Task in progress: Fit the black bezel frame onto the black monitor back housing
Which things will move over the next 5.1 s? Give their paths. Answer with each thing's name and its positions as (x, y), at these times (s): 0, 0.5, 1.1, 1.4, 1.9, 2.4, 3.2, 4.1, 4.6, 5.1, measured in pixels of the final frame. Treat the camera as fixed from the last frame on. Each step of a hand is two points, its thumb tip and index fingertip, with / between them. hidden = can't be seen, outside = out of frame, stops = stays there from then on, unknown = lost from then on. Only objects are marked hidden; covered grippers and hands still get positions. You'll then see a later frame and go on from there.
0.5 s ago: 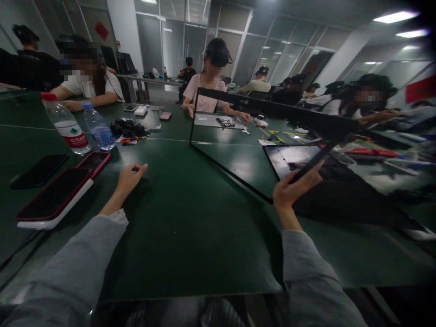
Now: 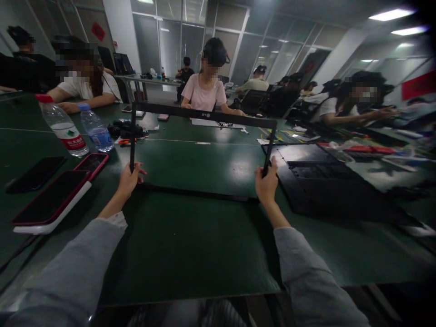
black bezel frame: (202, 153) (192, 168) (193, 169) (193, 170) (194, 169) (194, 171) (196, 168) (203, 153) (205, 137) (206, 132)
black monitor back housing: (328, 182) (328, 182) (328, 182) (328, 182) (328, 182) (328, 182) (328, 182) hidden hidden (267, 167)
left hand: (142, 161)/(141, 165) (142, 172)/(140, 173) (143, 174)/(142, 177) (142, 174)/(140, 175) (142, 174)/(140, 174) (143, 173)/(141, 173) (164, 189)/(160, 185) (160, 176)/(156, 174) (157, 171)/(152, 169) (156, 169)/(150, 167)
right hand: (258, 170)/(269, 159) (247, 178)/(246, 172) (245, 178)/(245, 173) (245, 179)/(244, 175) (246, 182)/(245, 176) (248, 181)/(248, 173) (252, 181)/(253, 170) unknown

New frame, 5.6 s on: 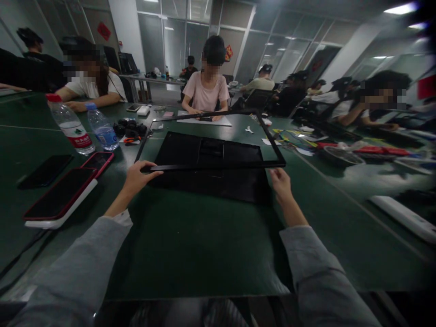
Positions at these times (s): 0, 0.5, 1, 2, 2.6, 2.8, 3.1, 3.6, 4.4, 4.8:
black bezel frame: (210, 142) (212, 162) (213, 163) (202, 166) (202, 166) (202, 165) (202, 165) (202, 166) (200, 169) (201, 171)
black monitor back housing: (211, 166) (212, 163) (212, 163) (202, 166) (202, 166) (202, 165) (202, 165) (202, 166) (200, 169) (201, 171)
left hand: (163, 171)/(155, 168) (170, 181)/(166, 176) (172, 187)/(168, 183) (148, 167)/(144, 166) (148, 167)/(144, 166) (148, 167)/(144, 166) (148, 167)/(144, 165) (148, 167)/(144, 166) stops
right hand: (270, 169)/(271, 165) (264, 175)/(268, 163) (266, 179)/(269, 167) (254, 177)/(257, 168) (254, 175)/(255, 165) (254, 175)/(255, 167) (254, 176)/(255, 168) (253, 177)/(255, 167) (255, 183)/(258, 171) (252, 175)/(255, 163)

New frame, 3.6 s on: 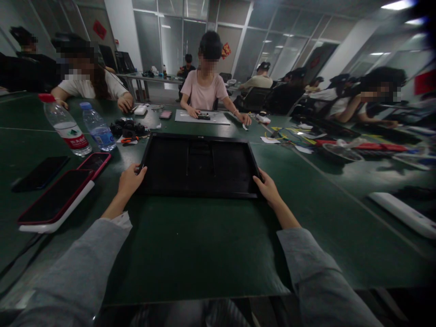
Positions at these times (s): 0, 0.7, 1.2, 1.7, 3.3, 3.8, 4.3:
black bezel frame: (200, 166) (198, 169) (199, 171) (200, 172) hidden (310, 141) (213, 146)
black monitor back housing: (200, 166) (198, 169) (199, 171) (200, 172) hidden (318, 177) (318, 177)
left hand: (145, 168)/(141, 167) (144, 167)/(141, 167) (144, 167)/(142, 170) (141, 164)/(141, 173) (141, 166)/(145, 169) (141, 165)/(144, 167) (146, 162)/(136, 152)

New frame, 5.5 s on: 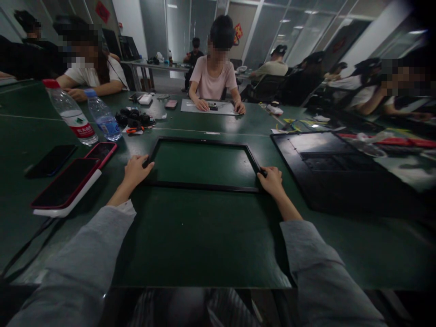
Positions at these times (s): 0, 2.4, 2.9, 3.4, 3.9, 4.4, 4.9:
black bezel frame: (205, 164) (220, 95) (224, 132) (217, 148) (218, 150) (209, 152) (206, 153)
black monitor back housing: (335, 172) (288, 157) (218, 152) (218, 151) (218, 151) (209, 152) (206, 153)
left hand: (153, 163)/(149, 157) (159, 151)/(151, 155) (167, 164)/(158, 161) (173, 168)/(167, 164) (176, 168)/(172, 164) (168, 163)/(164, 171) (149, 159)/(150, 155)
right hand: (259, 173)/(259, 168) (290, 177)/(319, 169) (279, 159)/(279, 158) (270, 162)/(275, 152) (270, 170)/(274, 161) (262, 169)/(266, 160) (261, 167)/(263, 157)

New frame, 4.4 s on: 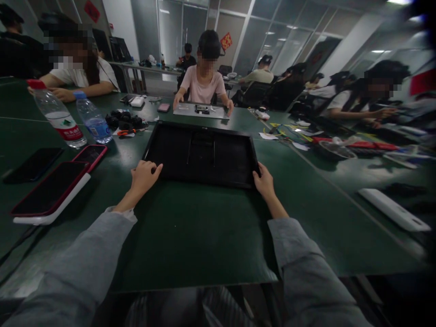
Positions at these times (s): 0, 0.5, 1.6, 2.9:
black bezel frame: (203, 154) (200, 155) (198, 159) (199, 163)
black monitor back housing: (203, 155) (200, 155) (198, 159) (199, 163)
left hand: (163, 166)/(159, 174) (144, 161)/(145, 158) (145, 159)/(138, 165) (145, 158)/(142, 154)

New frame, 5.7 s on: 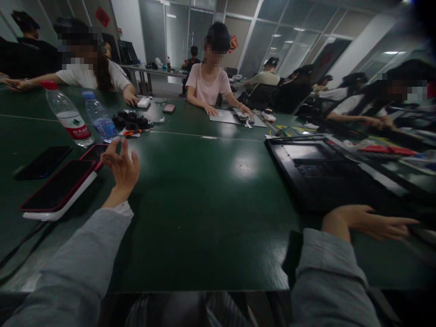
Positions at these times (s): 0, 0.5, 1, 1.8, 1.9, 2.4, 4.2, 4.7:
black bezel frame: hidden hidden (256, 142) (196, 162) (197, 162) (198, 167) (214, 147) (218, 118)
left hand: (138, 153)/(127, 139) (139, 153)/(120, 138) (148, 154)/(125, 137) (144, 164)/(144, 161) (144, 164)/(143, 161) (146, 165)/(144, 162) (165, 169)/(161, 166) (160, 160)/(155, 159)

